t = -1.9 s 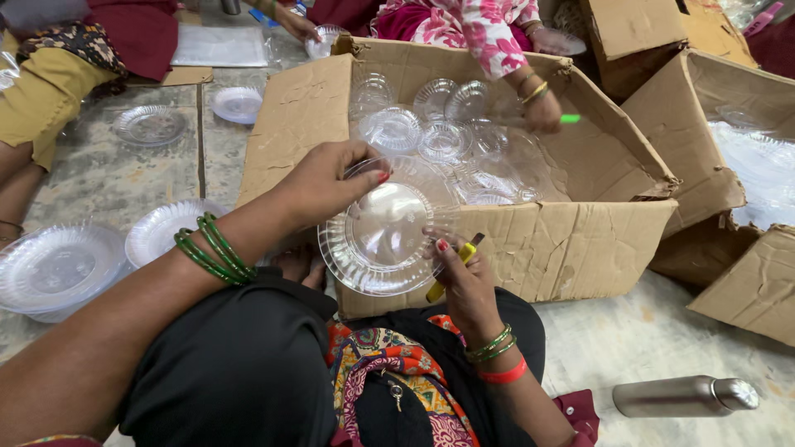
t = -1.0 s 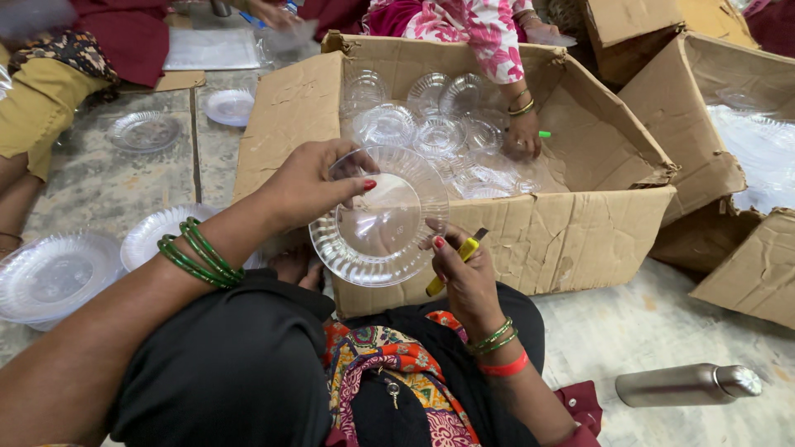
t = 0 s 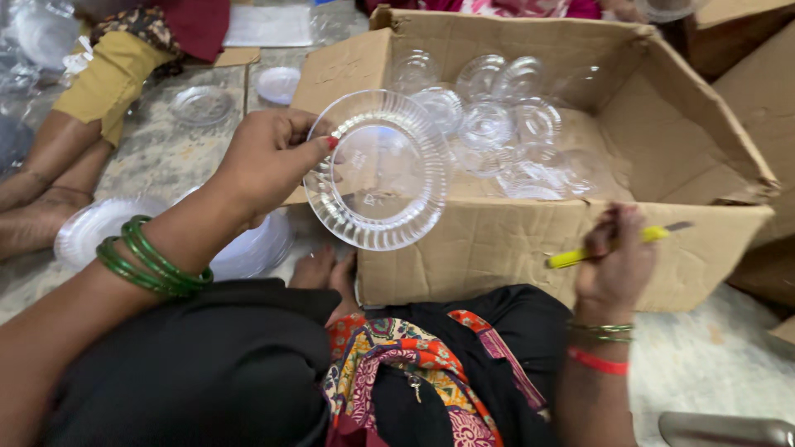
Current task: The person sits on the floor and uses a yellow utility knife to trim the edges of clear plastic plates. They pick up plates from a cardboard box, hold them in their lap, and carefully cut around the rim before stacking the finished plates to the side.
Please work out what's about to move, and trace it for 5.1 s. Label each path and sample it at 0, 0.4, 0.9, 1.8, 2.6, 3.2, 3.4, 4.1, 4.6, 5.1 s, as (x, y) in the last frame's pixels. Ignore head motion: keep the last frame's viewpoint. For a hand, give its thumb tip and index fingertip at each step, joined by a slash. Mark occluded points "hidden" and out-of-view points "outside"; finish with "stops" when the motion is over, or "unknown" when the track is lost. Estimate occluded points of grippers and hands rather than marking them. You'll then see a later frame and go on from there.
yellow utility knife: (615, 245) (588, 122) (504, 77) (443, 134) (441, 141) (436, 110) (432, 132) (435, 133) (457, 105) (455, 118)
clear plastic plate: (376, 170) (282, 155) (212, 225) (200, 231) (206, 226) (208, 227) (209, 227) (211, 238) (203, 240) (202, 236)
left hand: (329, 146)/(337, 141) (223, 151)/(233, 145) (172, 215)/(174, 210) (262, 237)/(218, 188) (255, 240)/(220, 198) (246, 237)/(217, 200) (241, 235)/(215, 200) (254, 270)/(227, 216) (266, 258)/(248, 199) (258, 228)/(247, 187)
right hand: (635, 209)/(615, 210) (590, 82)/(581, 90) (474, 49)/(476, 48) (426, 139)/(430, 137) (425, 150)/(429, 146) (417, 124)/(415, 122) (414, 142)/(414, 139) (418, 142)/(418, 139) (439, 120)/(444, 111) (420, 133)/(424, 100)

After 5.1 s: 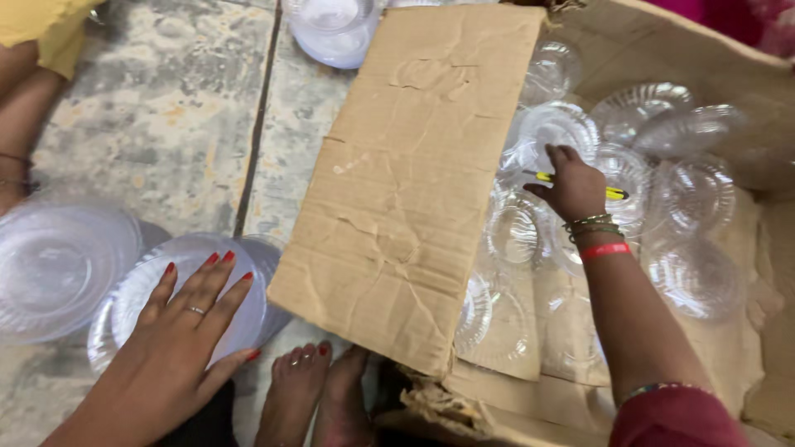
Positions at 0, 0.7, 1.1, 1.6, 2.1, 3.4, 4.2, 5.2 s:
yellow utility knife: (581, 186) outside (605, 226) (638, 228) outside (594, 303) (595, 315) (620, 301)
clear plastic plate: hidden (661, 227) (477, 243) (438, 240) (484, 258) hidden hidden hidden
small stack of clear plastic plates: (553, 139) (553, 139) (553, 139) (573, 201) (665, 173) (479, 262) (482, 252) (480, 287)
left hand: (252, 349)/(246, 276) (533, 296)/(520, 178) (457, 253)/(469, 250) (416, 259)/(432, 257) (466, 281)/(467, 273) (452, 248)/(448, 225) (449, 242)/(445, 235) (463, 278)/(457, 266)
right hand: (519, 185)/(543, 136) (763, 221)/(750, 203) (557, 204)/(620, 197) (597, 198)/(595, 204) (746, 167)/(759, 175) (555, 294)/(547, 253) (636, 274)/(582, 246) (570, 282)/(557, 253)

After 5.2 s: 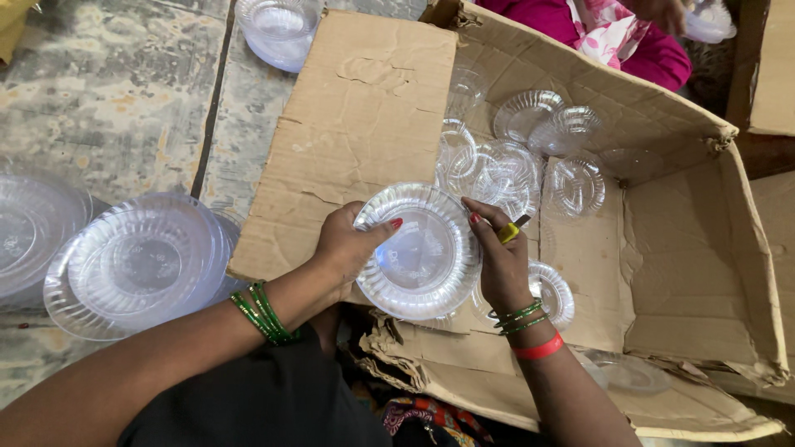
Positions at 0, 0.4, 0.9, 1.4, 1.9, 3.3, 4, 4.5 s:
yellow utility knife: (508, 232) (509, 235) (613, 235) outside outside outside outside outside
small stack of clear plastic plates: (414, 251) (410, 255) (395, 243) (389, 162) outside outside stops
clear plastic plate: hidden hidden (520, 197) (677, 354) outside outside outside outside
left hand: (397, 224)/(392, 219) (396, 227)/(394, 225) (375, 218)/(372, 210) (348, 148)/(342, 118) outside/(429, 431) (435, 440)/(420, 416) (438, 441)/(398, 419) (430, 404)/(411, 412)
right hand: (474, 222)/(465, 203) (466, 225)/(467, 207) (605, 199)/(607, 184) (784, 410)/(791, 385) outside (494, 445)/(483, 417) (492, 439)/(480, 409) (518, 431)/(511, 402)

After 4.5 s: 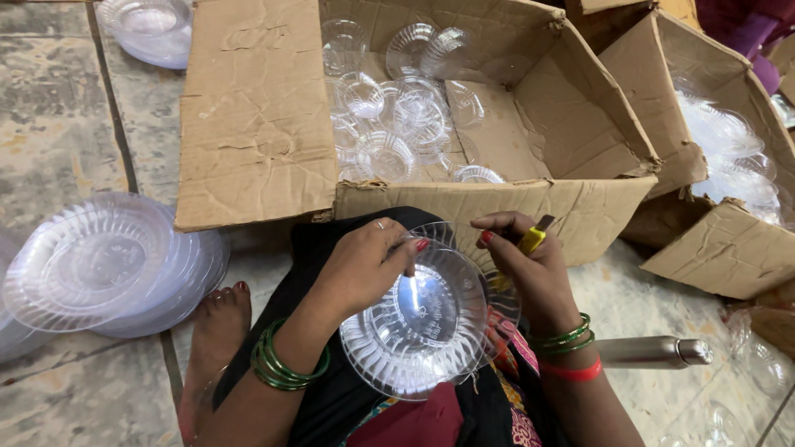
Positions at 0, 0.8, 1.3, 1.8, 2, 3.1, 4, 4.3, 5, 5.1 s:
yellow utility knife: (529, 242) (492, 243) (480, 249) (484, 261) (485, 265) (503, 272) (485, 263) (487, 268) (507, 307) (511, 308)
small stack of clear plastic plates: (414, 319) (410, 316) (410, 320) (409, 327) (408, 327) (410, 322) (412, 327) (414, 329) (412, 337) (414, 338)
clear plastic plate: (447, 298) (443, 313) (441, 319) (436, 325) (435, 327) (437, 314) (441, 321) (442, 324) (434, 335) (439, 337)
left hand: (416, 245)/(406, 264) (428, 251)/(419, 256) (425, 252)/(421, 254) (424, 256)/(419, 255) (424, 258)/(421, 257) (418, 251)/(411, 259) (423, 256)/(417, 259) (423, 260)/(418, 263) (415, 273)/(402, 291) (415, 272)/(412, 276)
right hand: (487, 240)/(475, 226) (497, 229)/(481, 253) (477, 231)/(482, 262) (482, 244)/(480, 267) (483, 247)/(482, 273) (515, 259)/(493, 281) (486, 246)/(476, 272) (488, 250)/(480, 278) (510, 289)/(490, 300) (513, 289)/(498, 309)

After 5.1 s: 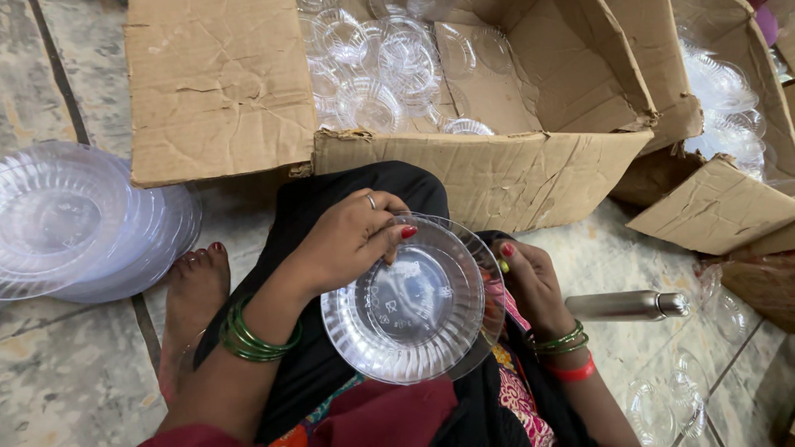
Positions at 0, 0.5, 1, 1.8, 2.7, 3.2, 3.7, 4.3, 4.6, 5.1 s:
yellow utility knife: (503, 266) (482, 242) (483, 246) (473, 241) (481, 251) (483, 256) (481, 253) (487, 262) (481, 254) (464, 261)
clear plastic plate: (429, 297) (427, 299) (428, 301) (430, 302) (429, 305) (429, 304) (430, 305) (430, 305) (429, 304) (411, 300)
left hand: (403, 229)/(400, 234) (405, 231)/(400, 240) (407, 234)/(397, 247) (407, 241)/(391, 258) (408, 245)/(394, 259) (407, 245)/(392, 261) (410, 248)/(395, 262) (407, 246)/(391, 266) (406, 247)/(390, 265) (384, 251)/(377, 265)
right hand: (506, 246)/(490, 267) (485, 222)/(468, 245) (483, 226)/(468, 247) (475, 223)/(460, 241) (484, 232)/(475, 252) (486, 236)/(478, 255) (484, 233)/(469, 250) (491, 242)/(481, 268) (485, 236)/(469, 258) (469, 239)/(458, 259)

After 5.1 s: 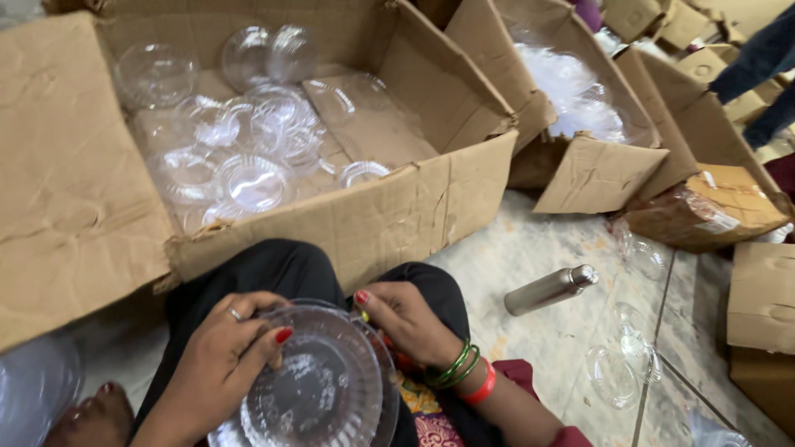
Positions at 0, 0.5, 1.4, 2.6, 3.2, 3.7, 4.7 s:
yellow utility knife: (365, 317) (377, 329) (387, 323) (390, 323) stops
left hand: (275, 341)/(273, 356) (276, 338)/(270, 360) (272, 337)/(268, 361) (269, 337)/(267, 360) (270, 338)/(268, 361) (272, 337)/(270, 360) (243, 349)/(249, 349)
right hand: (361, 295)/(362, 315) (375, 307)/(378, 331) (388, 303)/(385, 328) (392, 302)/(391, 331) (392, 303)/(391, 333) (394, 302)/(393, 334) (360, 339)/(338, 296)

